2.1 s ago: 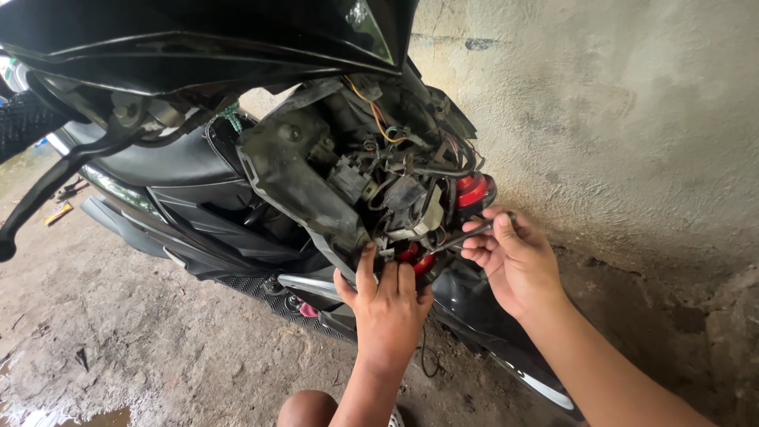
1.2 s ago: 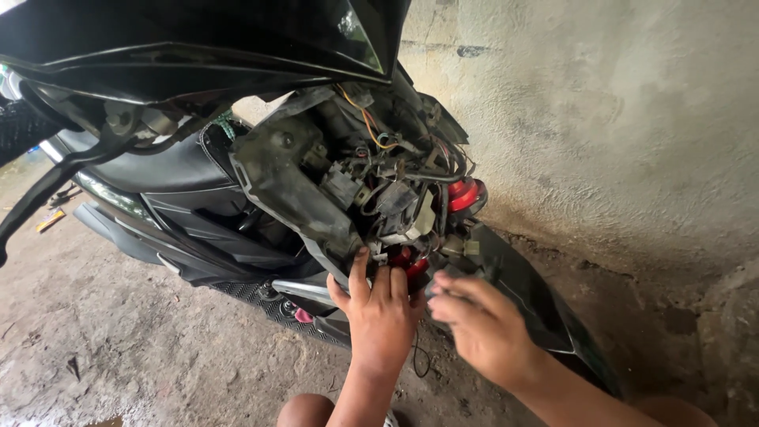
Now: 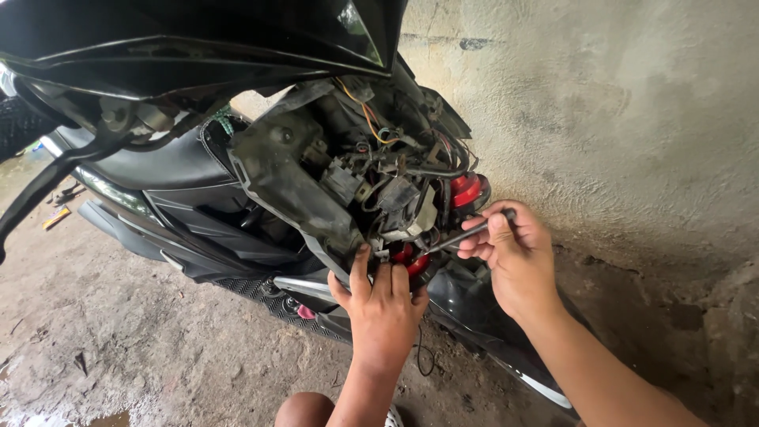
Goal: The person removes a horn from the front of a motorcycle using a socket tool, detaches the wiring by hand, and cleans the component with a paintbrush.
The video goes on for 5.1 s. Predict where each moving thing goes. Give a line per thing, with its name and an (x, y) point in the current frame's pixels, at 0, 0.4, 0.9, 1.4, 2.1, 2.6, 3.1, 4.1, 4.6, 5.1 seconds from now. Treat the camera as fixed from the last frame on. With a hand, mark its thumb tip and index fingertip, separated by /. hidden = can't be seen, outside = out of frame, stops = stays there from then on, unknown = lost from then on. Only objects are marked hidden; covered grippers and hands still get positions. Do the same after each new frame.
metal socket wrench: (467, 234) (465, 233) (464, 244) (440, 270) (467, 238) (466, 238) (465, 238) (457, 256) (458, 256) (465, 261)
red and black horn: (412, 260) (412, 260) (412, 260) (412, 260) (410, 261) (410, 260) (410, 260) (411, 260) (395, 264) (405, 268)
left hand: (417, 287)/(397, 271) (417, 288)/(397, 271) (417, 290)/(395, 271) (419, 289)/(395, 273) (417, 289)/(395, 273) (416, 287)/(395, 273) (418, 289)/(397, 275) (423, 291)/(398, 274) (473, 330)/(462, 321) (394, 266)/(427, 250)
right hand: (497, 216)/(485, 215) (496, 213)/(485, 216) (489, 242)/(478, 237) (447, 290)/(448, 279) (504, 229)/(492, 225) (502, 230)/(492, 226) (498, 231)/(489, 221) (480, 270)/(473, 253) (477, 270)/(469, 252) (479, 269)/(475, 256)

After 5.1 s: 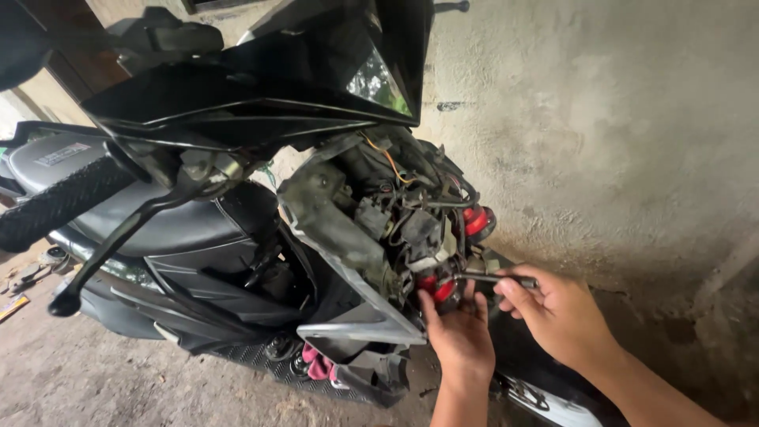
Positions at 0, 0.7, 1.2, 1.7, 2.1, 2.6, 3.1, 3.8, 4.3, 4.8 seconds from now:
metal socket wrench: (491, 278) (487, 271) (486, 260) (477, 282) (462, 295) (492, 286) (465, 284) (473, 293) (480, 299) (476, 293)
red and black horn: (439, 289) (436, 282) (426, 286) (421, 290) (423, 290) (425, 288) stops
left hand: (424, 292)/(450, 275) (433, 284)/(445, 273) (437, 284)/(445, 278) (438, 288)/(446, 282) (438, 290)/(455, 285) (434, 286)/(450, 278) (468, 295)/(475, 288) (467, 288)/(477, 293) (471, 296)/(471, 294) (466, 292)/(470, 286)
right hand: (506, 282)/(498, 273) (498, 271)/(498, 273) (504, 248)/(500, 261) (472, 290)/(475, 275) (462, 323)/(461, 303) (509, 272)/(499, 272) (478, 293)/(479, 291) (488, 317)/(486, 315) (493, 317)/(489, 319) (491, 307)/(485, 316)

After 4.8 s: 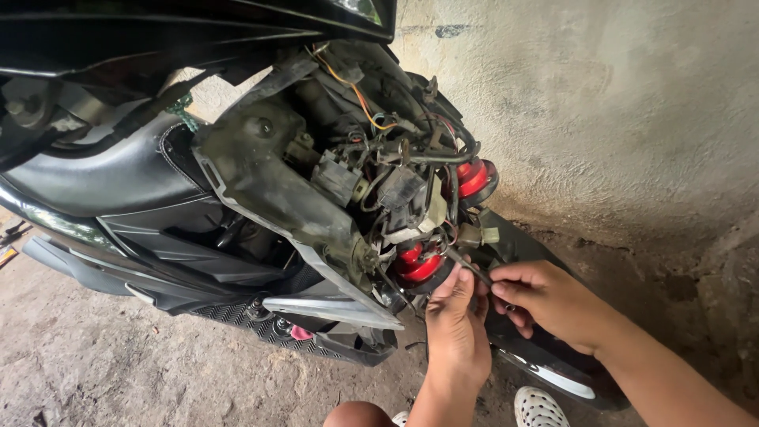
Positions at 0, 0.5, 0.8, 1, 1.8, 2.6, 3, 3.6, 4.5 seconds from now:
metal socket wrench: (476, 272) (468, 271) (471, 272) (471, 274) (459, 248) (468, 265) (466, 271) stops
left hand: (463, 272)/(468, 263) (462, 272)/(466, 264) (458, 273)/(459, 258) (433, 268)/(447, 256) (407, 266)/(438, 245) (406, 267)/(437, 255) (406, 266)/(445, 256) (406, 270)/(430, 253) (406, 270)/(433, 255)
right hand: (494, 287)/(485, 296) (485, 283)/(476, 294) (488, 278)/(473, 290) (486, 271)/(467, 282) (474, 247)/(471, 273) (480, 312)/(465, 274) (485, 313)/(469, 290) (485, 285)/(485, 273) (486, 294)/(479, 287)

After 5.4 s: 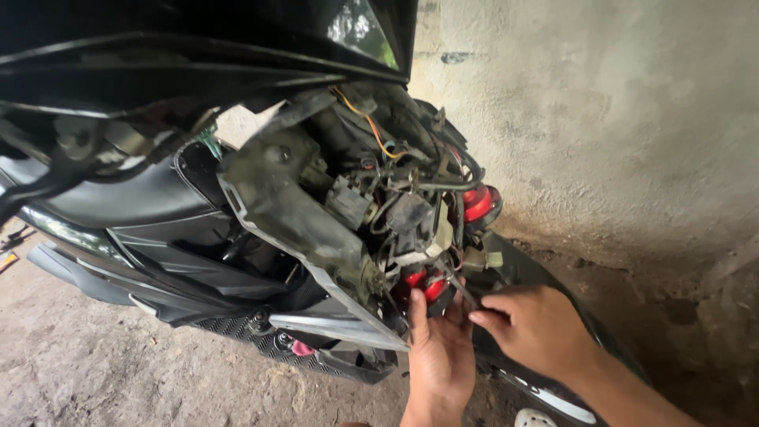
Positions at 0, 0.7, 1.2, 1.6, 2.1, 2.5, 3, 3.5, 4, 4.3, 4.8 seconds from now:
metal socket wrench: (468, 297) (478, 298) (481, 301) (484, 287) (475, 302) (476, 298) (476, 301) (475, 303) (476, 300) (473, 302) (475, 306)
left hand: (413, 295)/(443, 277) (416, 290)/(441, 269) (416, 289)/(443, 271) (425, 292)/(450, 279) (424, 299)/(457, 289) (423, 304)/(442, 287) (424, 306)/(452, 294) (423, 307)/(444, 292) stops
right hand: (472, 318)/(484, 306) (515, 307)/(481, 319) (505, 306)/(482, 319) (522, 298)/(487, 309) (482, 332)/(480, 324) (477, 318)/(492, 304) (491, 327)/(473, 326) (486, 329)/(484, 318) (480, 324)/(501, 316) (484, 318)/(493, 328) (483, 334)/(479, 324)

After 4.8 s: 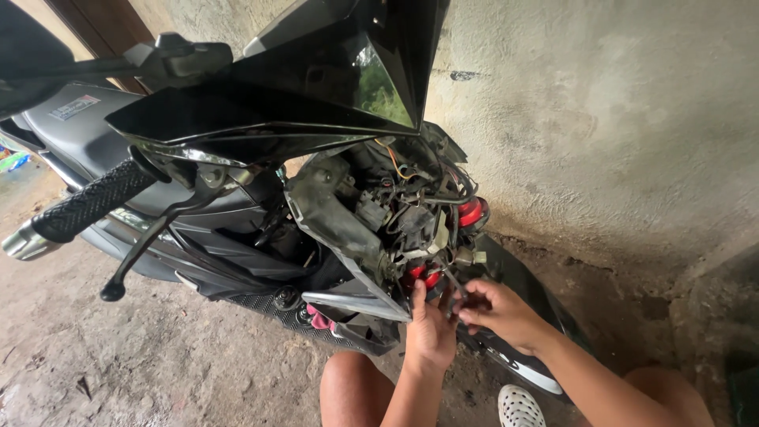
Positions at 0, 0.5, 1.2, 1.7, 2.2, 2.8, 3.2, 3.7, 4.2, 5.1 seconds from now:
metal socket wrench: (458, 286) (460, 283) (453, 282) (459, 274) (457, 285) (453, 287) (456, 284) (453, 284) (456, 286) (493, 284)
right hand: (462, 307)/(460, 299) (466, 304)/(463, 296) (461, 295)/(463, 286) (461, 287)/(470, 282) (456, 301)/(467, 298) (452, 297)/(463, 288) (450, 297)/(465, 288) (451, 296)/(462, 285) (452, 298)/(460, 290) (485, 295)/(486, 294)

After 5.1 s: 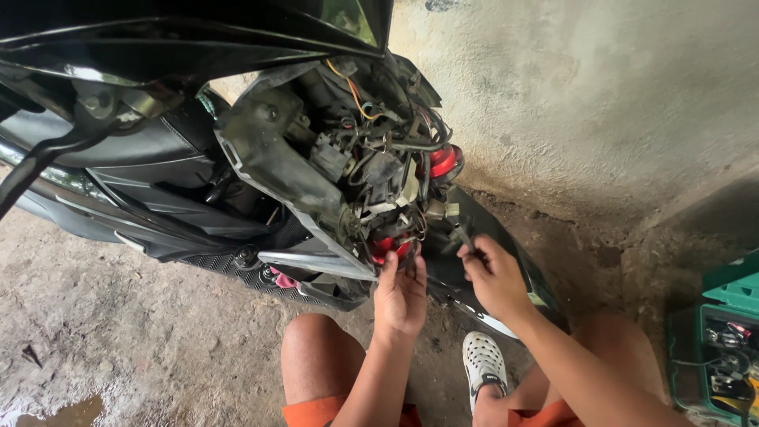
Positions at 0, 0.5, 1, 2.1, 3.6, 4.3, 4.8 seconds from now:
metal socket wrench: (468, 243) (424, 226) (421, 225) (423, 232) (433, 234) (442, 236) (438, 231)
red and black horn: (393, 250) (390, 253) (389, 254) (389, 252) (387, 237) stops
left hand: (391, 253)/(400, 242) (393, 257)/(397, 246) (394, 258)/(396, 247) (394, 258)/(400, 249) (413, 244)/(411, 223) (427, 238)/(419, 225) (429, 238)/(419, 220)
right hand: (460, 255)/(461, 254) (413, 226)/(414, 203) (414, 228)/(415, 215) (425, 238)/(410, 217) (430, 242)/(424, 209) (440, 239)/(441, 225) (438, 239)/(439, 226)

